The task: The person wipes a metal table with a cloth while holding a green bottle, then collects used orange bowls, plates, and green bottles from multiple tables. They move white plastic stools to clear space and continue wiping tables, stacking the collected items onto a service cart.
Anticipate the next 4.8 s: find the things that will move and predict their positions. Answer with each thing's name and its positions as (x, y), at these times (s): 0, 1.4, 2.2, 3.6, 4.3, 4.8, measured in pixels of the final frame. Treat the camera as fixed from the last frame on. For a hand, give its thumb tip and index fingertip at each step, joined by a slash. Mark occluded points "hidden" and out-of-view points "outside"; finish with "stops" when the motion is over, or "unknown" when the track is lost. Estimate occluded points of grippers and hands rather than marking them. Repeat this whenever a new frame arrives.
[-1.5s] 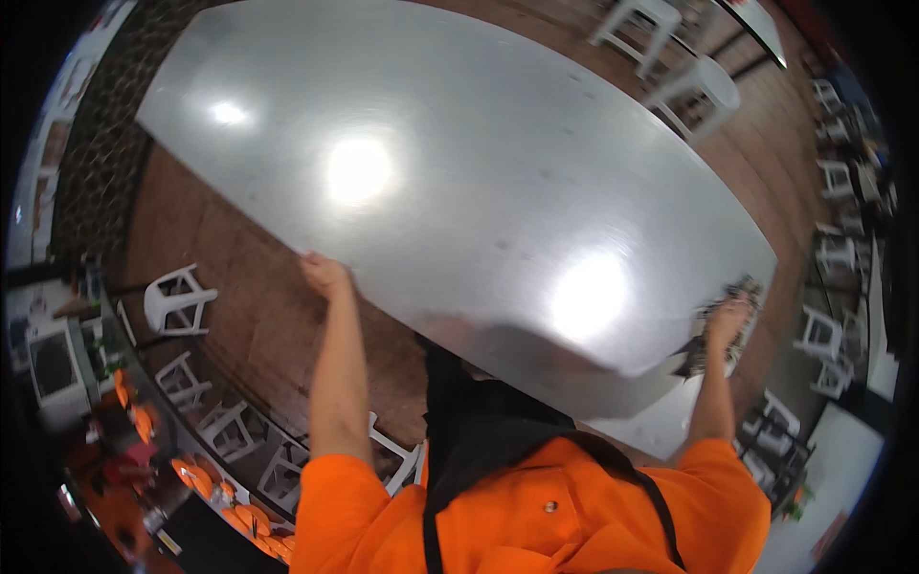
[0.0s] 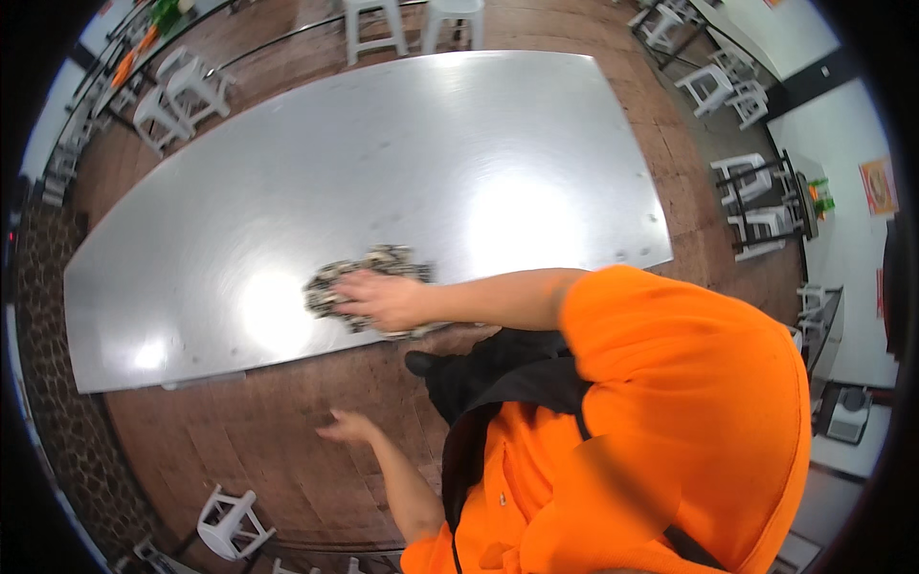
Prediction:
patterned wiping cloth: (370, 290) hidden (639, 560) stops
pair of green glass bottles: hidden hidden (826, 216) (826, 216) (831, 221) (830, 272)
left hand: (335, 412)/(321, 429) (607, 497)/(599, 499) (736, 188)/(732, 180) (836, 221)/(841, 209) (836, 218)/(837, 215) (838, 273)/(839, 270)
right hand: (372, 316)/(339, 303) (643, 308)/(631, 294) (731, 335)/(730, 340) (831, 241)/(835, 242) (827, 188)/(826, 186) (825, 173)/(825, 170)

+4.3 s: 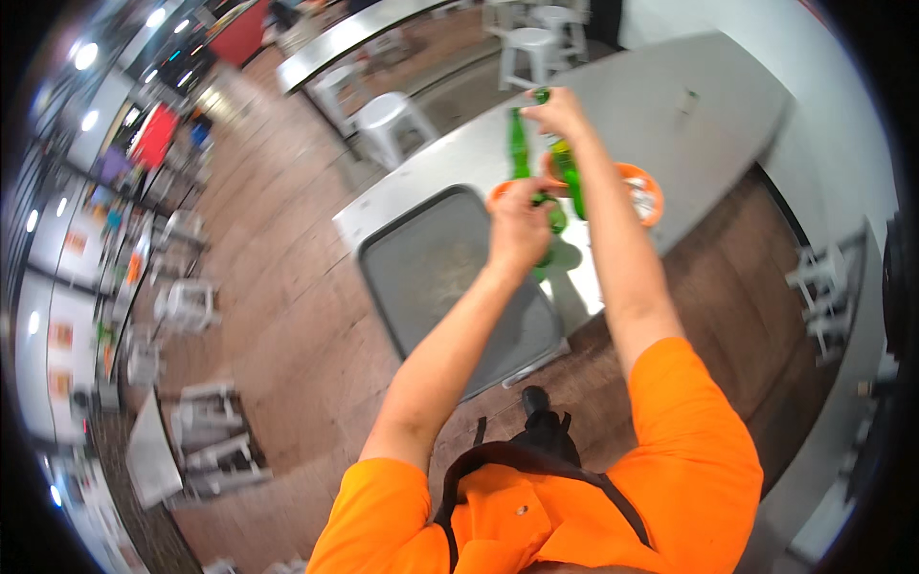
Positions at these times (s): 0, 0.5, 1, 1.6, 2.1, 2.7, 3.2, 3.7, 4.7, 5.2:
pair of green glass bottles: (547, 230) (352, 512) outside outside outside outside stops
pair of green glass bottles: (566, 161) (512, 123) (260, 366) outside outside outside outside stops
left hand: (552, 205)/(553, 186) (342, 525)/(331, 521) outside outside unknown
right hand: (526, 110)/(535, 104) (501, 72)/(504, 63) (208, 338)/(206, 324) outside outside outside outside outside outside outside

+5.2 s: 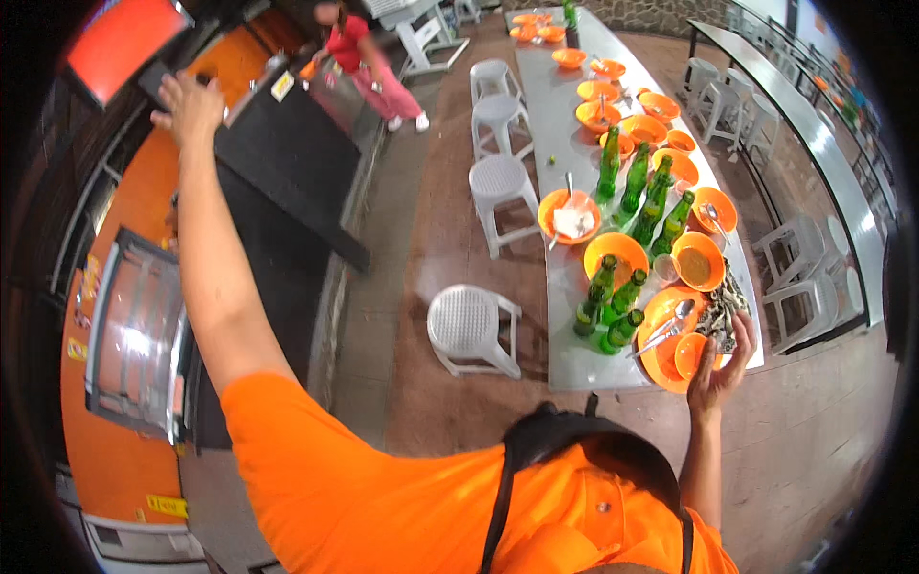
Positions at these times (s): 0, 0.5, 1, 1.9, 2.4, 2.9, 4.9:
left hand: (218, 103)/(189, 90) (185, 119)/(171, 113) (852, 347)/(850, 342) unknown
right hand: (717, 338)/(737, 317) (669, 514)/(675, 510) outside/(674, 573) outside unknown

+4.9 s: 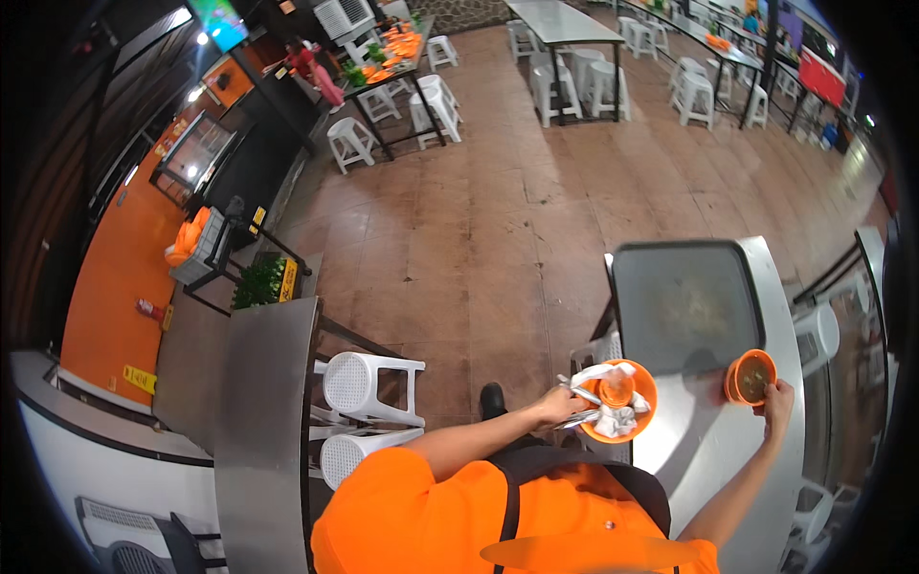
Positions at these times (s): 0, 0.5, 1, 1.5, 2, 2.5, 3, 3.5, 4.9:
patterned wiping cloth: (390, 66) (390, 66) (390, 66) (390, 66) (390, 66) (390, 66) (391, 66) (402, 38) (369, 189)
orange bowl with napkins and cutlery: (613, 400) (389, 236) (358, 163) (349, 104) (363, 74) (356, 70) (362, 72) (390, 58) hidden
small orange soup bowl: (754, 377) (588, 201) (481, 106) (421, 59) (395, 59) (371, 73) stops
left hand: (594, 409)/(602, 408) (387, 261)/(388, 259) (354, 184)/(356, 184) (346, 119)/(348, 120) (360, 88)/(362, 89) (356, 82)/(357, 83) (357, 81)/(358, 84) (387, 70)/(389, 70) (368, 170)/(362, 177)
right hand: (770, 388)/(764, 388) (608, 216)/(605, 216) (496, 109)/(496, 112) (432, 60)/(432, 63) (403, 59)/(403, 62) (377, 74)/(379, 74) (387, 69)/(387, 65) (407, 33)/(403, 33) (358, 206)/(370, 205)

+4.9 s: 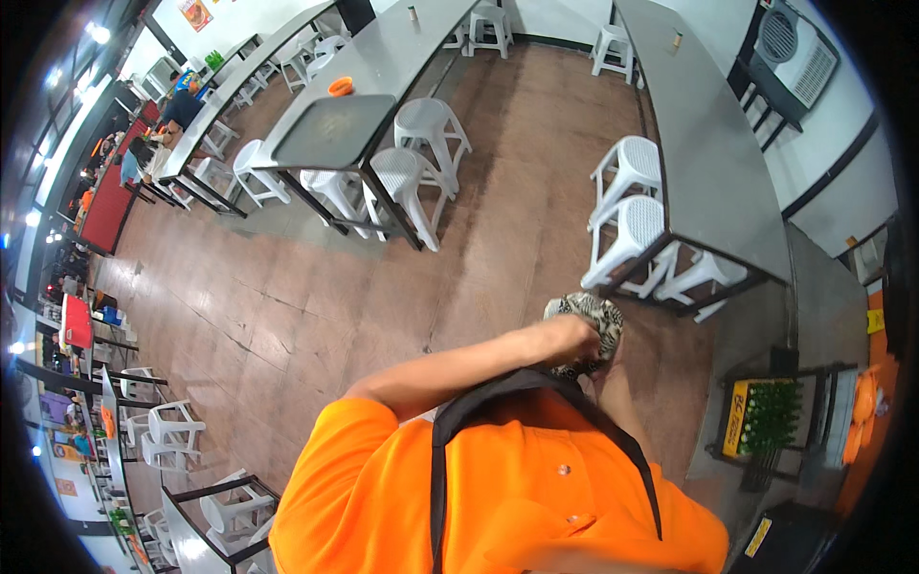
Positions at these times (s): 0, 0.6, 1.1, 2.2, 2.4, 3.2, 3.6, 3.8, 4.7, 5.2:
patterned wiping cloth: (589, 330) (521, 72) (440, 49) (403, 73) (421, 58) (405, 461) (445, 535) (432, 542) (465, 561) (516, 426)
small orange soup bowl: (342, 86) (342, 86) (342, 86) (399, 119) (441, 163) (607, 514) outside outside hidden hidden
left hand: (583, 356)/(597, 348) (402, 114)/(388, 114) (356, 93)/(336, 97) (403, 133)/(391, 137) (450, 180)/(436, 186) (613, 513)/(608, 525) outside outside outside (509, 425)/(507, 388)
right hand: (614, 319)/(592, 309) (519, 68)/(514, 66) (424, 53)/(432, 43) (405, 77)/(399, 80) (413, 73)/(410, 74) (389, 459)/(394, 462) (424, 543)/(428, 543) (415, 550)/(420, 550) (444, 548)/(436, 556) (497, 403)/(486, 408)

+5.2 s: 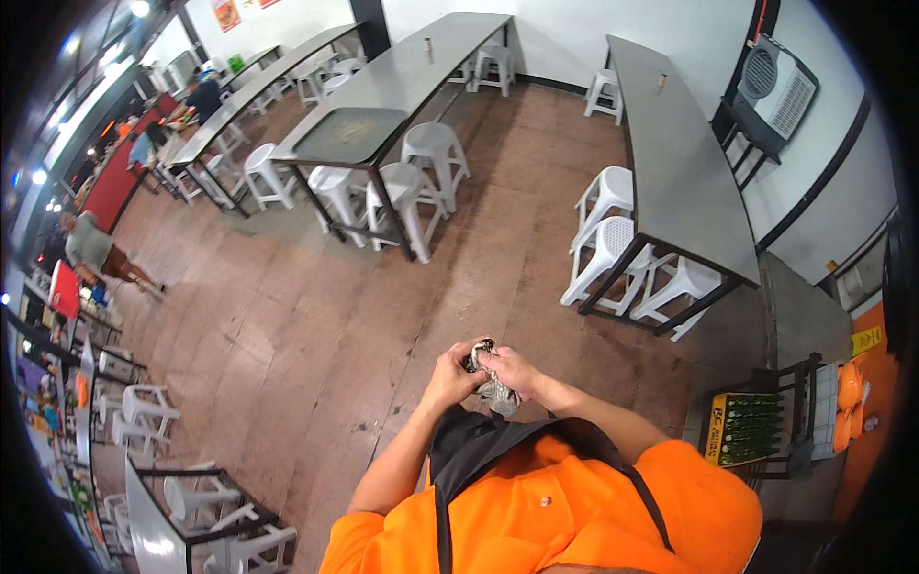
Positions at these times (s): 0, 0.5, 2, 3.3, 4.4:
patterned wiping cloth: (492, 379) (537, 169) (426, 80) (485, 28) (393, 114)
small green-capped shaker: (428, 46) (428, 46) (428, 46) (429, 25) (429, 23)
left hand: (486, 375)/(483, 340) (432, 203)/(424, 205) (429, 95)/(429, 96) (432, 44)/(426, 46) (387, 157)/(393, 170)
right hand: (475, 355)/(465, 362) (543, 149)/(535, 151) (432, 83)/(418, 80) (479, 29)/(483, 27) (408, 118)/(393, 121)

